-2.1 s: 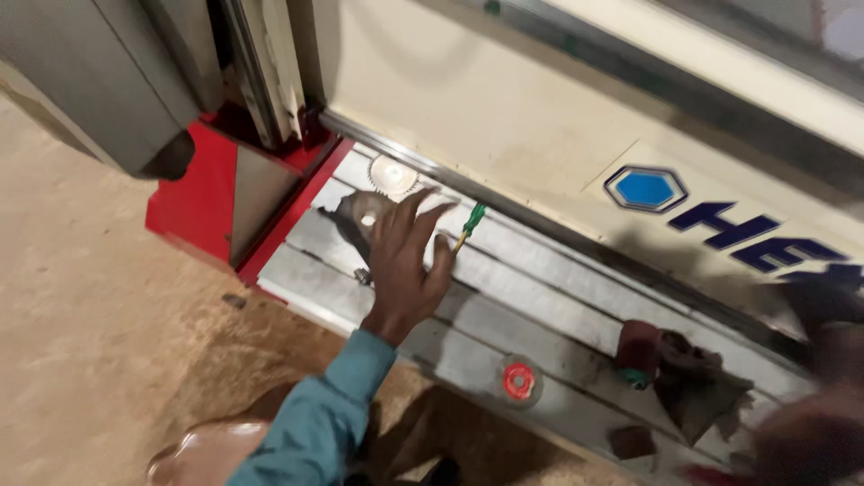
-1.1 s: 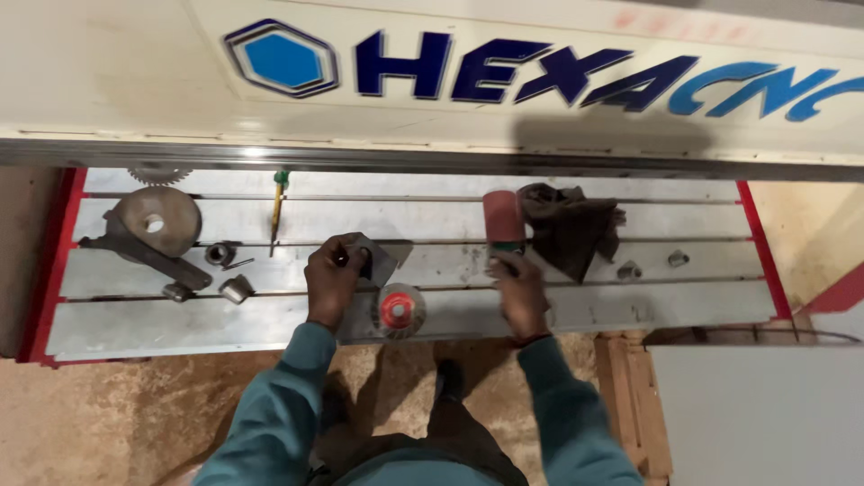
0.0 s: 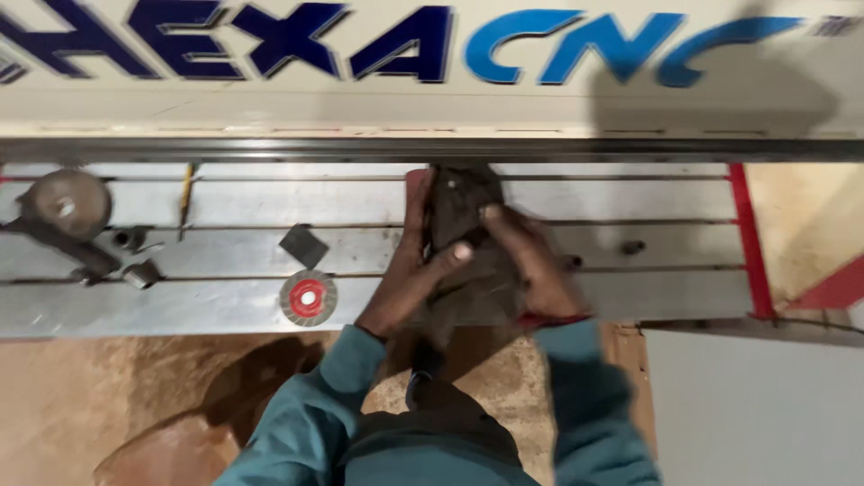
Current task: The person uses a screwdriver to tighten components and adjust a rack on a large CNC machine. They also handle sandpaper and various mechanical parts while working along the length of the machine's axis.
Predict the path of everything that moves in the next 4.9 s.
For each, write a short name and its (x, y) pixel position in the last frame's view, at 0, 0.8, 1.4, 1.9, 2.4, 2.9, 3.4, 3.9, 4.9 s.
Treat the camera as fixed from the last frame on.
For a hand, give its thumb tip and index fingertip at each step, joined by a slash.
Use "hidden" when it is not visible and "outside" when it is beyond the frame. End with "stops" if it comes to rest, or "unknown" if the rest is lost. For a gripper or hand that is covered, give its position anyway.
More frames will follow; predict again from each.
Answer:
red sandpaper roll with green backing: (417, 189) (417, 189) (421, 193) (372, 233) (357, 256) (250, 272) (186, 273) (211, 287) (231, 329)
dark dirty rag: (468, 250) (500, 174) (547, 175) stops
left hand: (463, 243)/(428, 178) (354, 216)/(365, 208) (334, 241)/(335, 227) (378, 232)/(334, 199) (347, 272)/(346, 208) (274, 237)/(289, 213) (225, 241)/(236, 210) (259, 219)/(275, 215) (298, 246)/(319, 225)
right hand: (501, 217)/(482, 212) (511, 189)/(519, 182) (427, 198)/(440, 195) (401, 239)/(406, 211) (416, 216)/(410, 213) (316, 252)/(322, 220) (282, 243)/(298, 218) (293, 233)/(300, 215) (350, 242)/(357, 227)

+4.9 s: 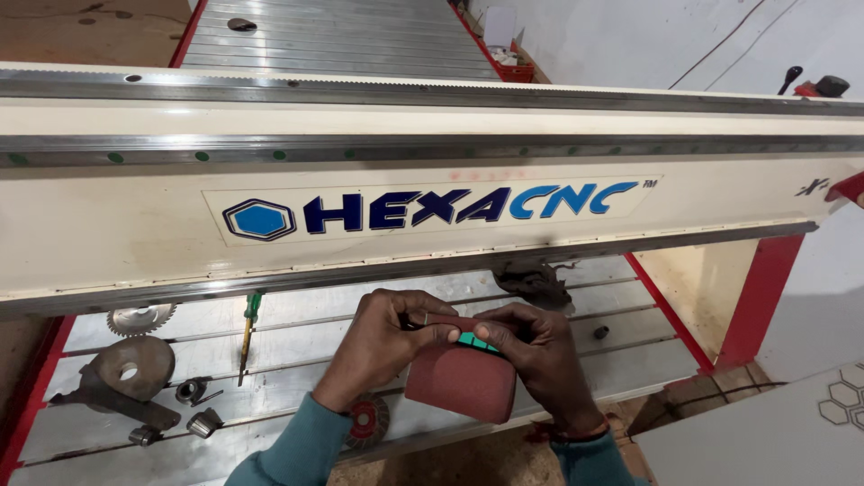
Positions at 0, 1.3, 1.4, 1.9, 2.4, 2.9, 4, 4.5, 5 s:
red sandpaper roll with green backing: (462, 374) (456, 378) (456, 377) (467, 360) (474, 369) (467, 363) (482, 349) (458, 363) (404, 346)
left hand: (456, 335)/(456, 324) (456, 328)/(455, 320) (456, 326)/(455, 323) (462, 312)/(457, 313) (471, 320)/(462, 322) (461, 318)/(467, 296) (480, 319)/(475, 293) (463, 306)/(459, 305) (396, 300)/(396, 286)
right hand: (482, 327)/(474, 322) (471, 327)/(469, 332) (469, 328)/(469, 333) (497, 314)/(492, 311) (498, 318)/(497, 317) (506, 320)/(503, 315) (504, 312)/(516, 312) (476, 325)/(477, 312) (423, 302)/(426, 299)

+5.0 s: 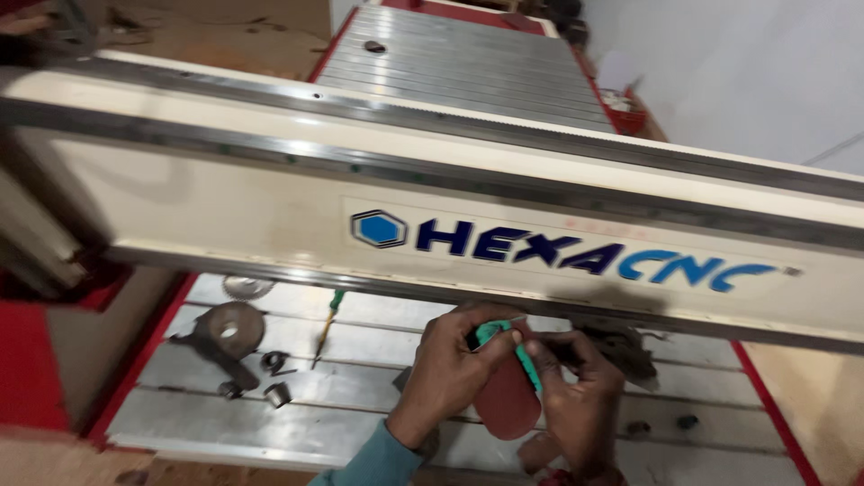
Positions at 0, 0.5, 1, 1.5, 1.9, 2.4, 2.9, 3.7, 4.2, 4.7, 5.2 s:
red sandpaper roll with green backing: (506, 385) (447, 374) (425, 384) (359, 449) (370, 425) (380, 410) (410, 396) (393, 394) (385, 397) (383, 397) (376, 403)
left hand: (510, 337)/(510, 323) (455, 318)/(445, 308) (418, 328)/(409, 328) (336, 411)/(334, 410) (346, 387)/(345, 385) (353, 376)/(356, 372) (383, 366)/(381, 363) (380, 346)/(373, 352) (383, 362)/(372, 363) (374, 355)/(366, 357) (372, 358)/(366, 357)
right hand: (531, 345)/(534, 342) (484, 330)/(485, 316) (440, 338)/(448, 325) (449, 412)/(451, 405) (495, 370)/(489, 365) (373, 372)/(365, 356) (418, 362)/(419, 353) (399, 361)/(402, 350) (402, 353)/(398, 352) (398, 362)/(396, 358) (389, 352)/(385, 348)

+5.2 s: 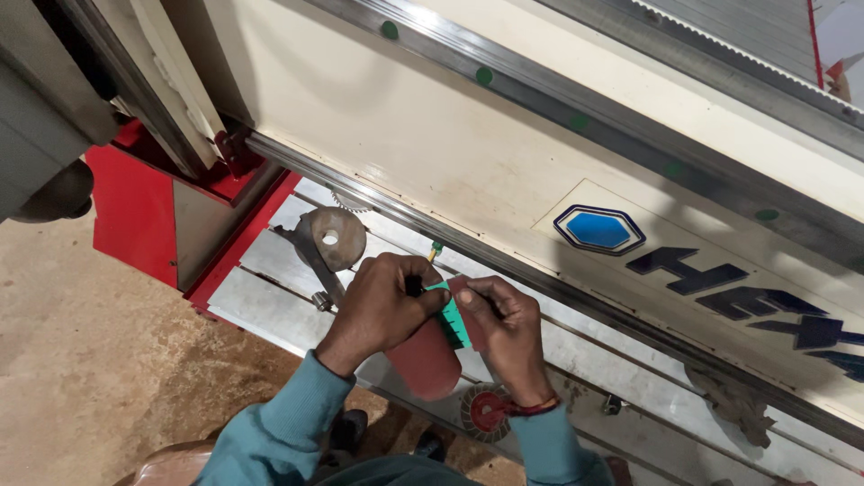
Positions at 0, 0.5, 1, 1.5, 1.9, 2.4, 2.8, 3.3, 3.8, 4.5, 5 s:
red sandpaper roll with green backing: (429, 347) (430, 360) (428, 365) (435, 329) (442, 340) (453, 345) (455, 356) (469, 350) (493, 359) (490, 361) (465, 341)
left hand: (442, 297)/(435, 293) (455, 308)/(446, 299) (463, 315)/(446, 309) (445, 275)/(437, 273) (459, 292)/(460, 284) (460, 296)/(461, 284) (473, 310)/(464, 313) (490, 304)/(489, 296) (487, 309)/(472, 315) (498, 297)/(490, 295) (468, 271)/(467, 271)
right hand: (461, 295)/(456, 288) (463, 297)/(459, 299) (474, 305)/(464, 302) (471, 310)/(474, 294) (483, 310)/(479, 297) (495, 302)/(495, 296) (486, 310)/(484, 306) (523, 297)/(518, 305) (519, 310)/(514, 300) (516, 295)/(509, 289) (486, 275)/(487, 257)

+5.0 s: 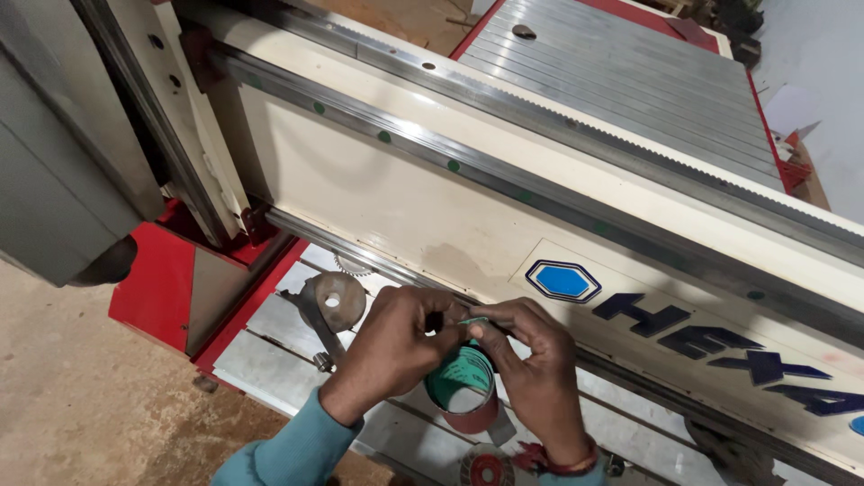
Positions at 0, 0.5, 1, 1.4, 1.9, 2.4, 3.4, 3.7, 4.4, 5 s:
red sandpaper roll with green backing: (463, 385) (463, 353) (464, 375) (419, 424) (422, 418) (424, 425) (417, 411) (416, 422) (406, 439) (404, 434)
left hand: (462, 325)/(461, 326) (461, 391)/(461, 305) (469, 361)/(460, 328) (456, 369)/(449, 357) (446, 340)/(436, 330) (467, 352)/(459, 340) (457, 348)/(446, 339) (455, 362)/(450, 342) (439, 373)/(440, 365) (423, 390)/(423, 382)
right hand: (477, 328)/(477, 312) (475, 333)/(479, 324) (489, 336)/(480, 335) (474, 358)/(467, 348) (460, 381)/(470, 339) (481, 383)/(480, 345) (472, 334)/(466, 331) (468, 342)/(461, 348) (448, 347)/(444, 363) (431, 358)/(426, 372)

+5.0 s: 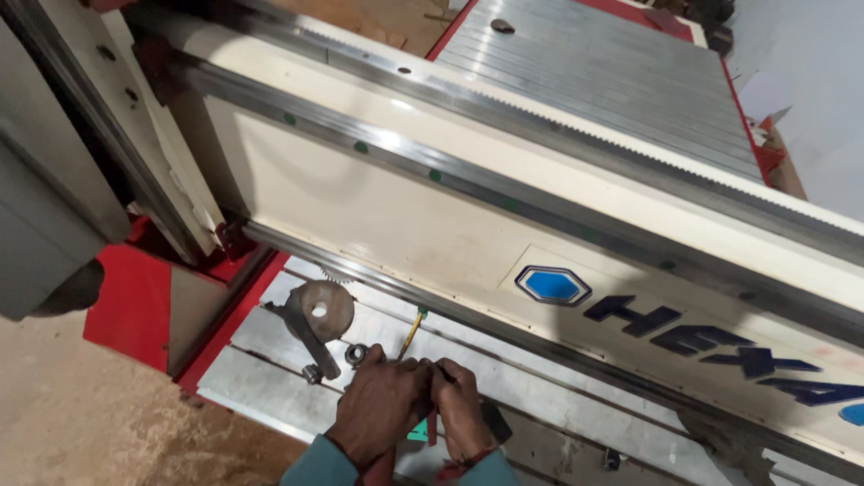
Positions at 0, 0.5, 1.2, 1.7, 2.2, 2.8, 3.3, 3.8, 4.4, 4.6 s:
red sandpaper roll with green backing: (402, 446) (411, 391) hidden hidden (375, 377) (436, 209) (514, 127) (535, 114) (529, 83) (507, 93)
left hand: (420, 401)/(420, 392) (414, 369)/(407, 354) (402, 351)/(393, 347) (402, 345)/(396, 334) (411, 327)/(401, 316) (535, 127)/(500, 100) outside outside (634, 9)/outside outside
right hand: (428, 366)/(423, 380) (426, 346)/(419, 352) (409, 330)/(405, 337) (412, 317)/(408, 328) (430, 321)/(422, 320) (584, 71)/(557, 89) outside outside outside outside

